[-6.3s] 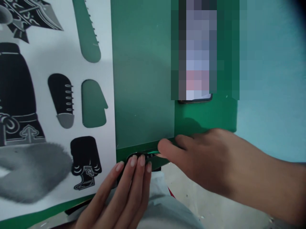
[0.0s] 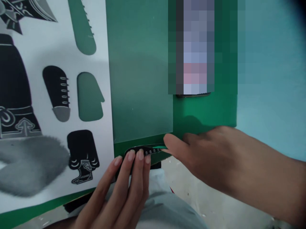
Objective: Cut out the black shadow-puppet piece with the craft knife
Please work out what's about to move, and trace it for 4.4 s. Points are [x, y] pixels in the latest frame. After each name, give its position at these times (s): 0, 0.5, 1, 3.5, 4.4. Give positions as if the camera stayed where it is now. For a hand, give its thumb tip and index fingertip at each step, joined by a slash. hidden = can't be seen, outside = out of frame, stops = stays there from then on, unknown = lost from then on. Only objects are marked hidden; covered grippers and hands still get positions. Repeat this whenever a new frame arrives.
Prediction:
left hand: [144, 189]/[146, 165] [144, 191]/[145, 165] [145, 196]/[147, 167] [147, 190]/[147, 162] [147, 190]/[148, 162]

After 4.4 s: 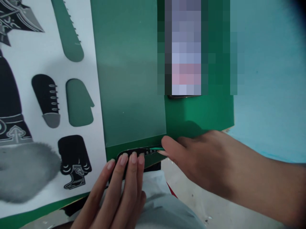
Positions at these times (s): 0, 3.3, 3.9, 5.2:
green craft knife: [160, 149] [156, 227] outside hidden
black tapered shadow-puppet piece with white back: [139, 152] outside outside outside
left hand: [143, 193]/[142, 165] outside outside outside
right hand: [174, 152]/[175, 156] outside outside unknown

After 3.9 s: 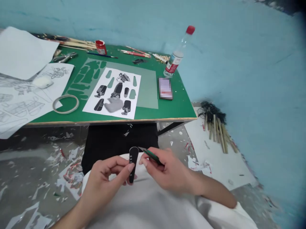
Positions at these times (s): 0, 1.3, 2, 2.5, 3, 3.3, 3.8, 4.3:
green craft knife: [152, 156] [193, 131] [164, 163] [158, 169] [152, 175] [156, 176] [156, 171] [157, 183]
black tapered shadow-puppet piece with white back: [133, 164] [134, 195] [143, 200] [140, 186] [138, 196] [140, 199] [140, 202] [141, 204]
left hand: [134, 164]/[134, 173] [135, 176]/[124, 197] [146, 179]/[134, 202] [143, 167]/[138, 182] [142, 172]/[137, 189] [143, 175]/[141, 189] [144, 178]/[140, 195] [145, 178]/[144, 193]
right hand: [141, 165]/[148, 169] [185, 136]/[182, 142] [146, 179]/[143, 175] [158, 172]/[150, 167] [152, 179]/[147, 177] [156, 181]/[149, 178] [158, 174]/[153, 174] [159, 188]/[154, 185]

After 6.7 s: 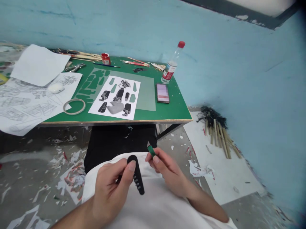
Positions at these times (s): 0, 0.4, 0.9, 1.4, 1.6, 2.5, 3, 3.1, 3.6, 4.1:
green craft knife: [151, 150] [159, 161] [157, 161] [143, 166] [144, 165] [153, 150] [146, 168] [146, 168] [154, 150] [147, 168]
black tapered shadow-puppet piece with white back: [137, 174] [136, 164] [136, 160] [136, 155] [136, 155] [139, 159] [138, 158] [138, 158] [139, 159] [137, 158]
left hand: [132, 161]/[123, 185] [124, 156]/[131, 169] [135, 156]/[132, 178] [134, 158]/[137, 177] [134, 159]/[137, 178] [134, 163]/[136, 183] [134, 163]/[137, 183] [133, 163]/[136, 183] [135, 163]/[135, 185] [133, 162]/[133, 184]
right hand: [152, 158]/[145, 162] [147, 159]/[144, 162] [161, 167]/[150, 149] [149, 169]/[140, 154] [150, 167]/[142, 155] [160, 154]/[152, 145] [152, 170]/[144, 161] [152, 169]/[144, 160] [160, 155]/[152, 146] [153, 169]/[145, 160]

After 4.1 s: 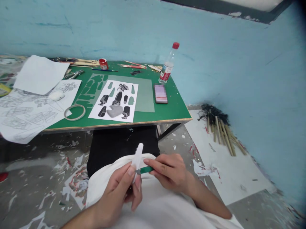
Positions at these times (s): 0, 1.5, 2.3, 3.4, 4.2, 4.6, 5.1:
green craft knife: [146, 170] [146, 171] [149, 159] [154, 149] [157, 145] [159, 146] [166, 144]
black tapered shadow-puppet piece with white back: [137, 160] [136, 161] [137, 158] [142, 156] [139, 168] [142, 173] [146, 162]
left hand: [133, 164]/[134, 187] [132, 167]/[133, 190] [134, 166]/[136, 188] [142, 163]/[147, 173] [141, 158]/[145, 168] [143, 165]/[150, 171] [138, 173]/[151, 172]
right hand: [152, 171]/[144, 162] [153, 172]/[144, 161] [156, 159]/[148, 150] [140, 160]/[141, 161] [144, 151]/[140, 155] [143, 151]/[146, 159] [149, 143]/[155, 153]

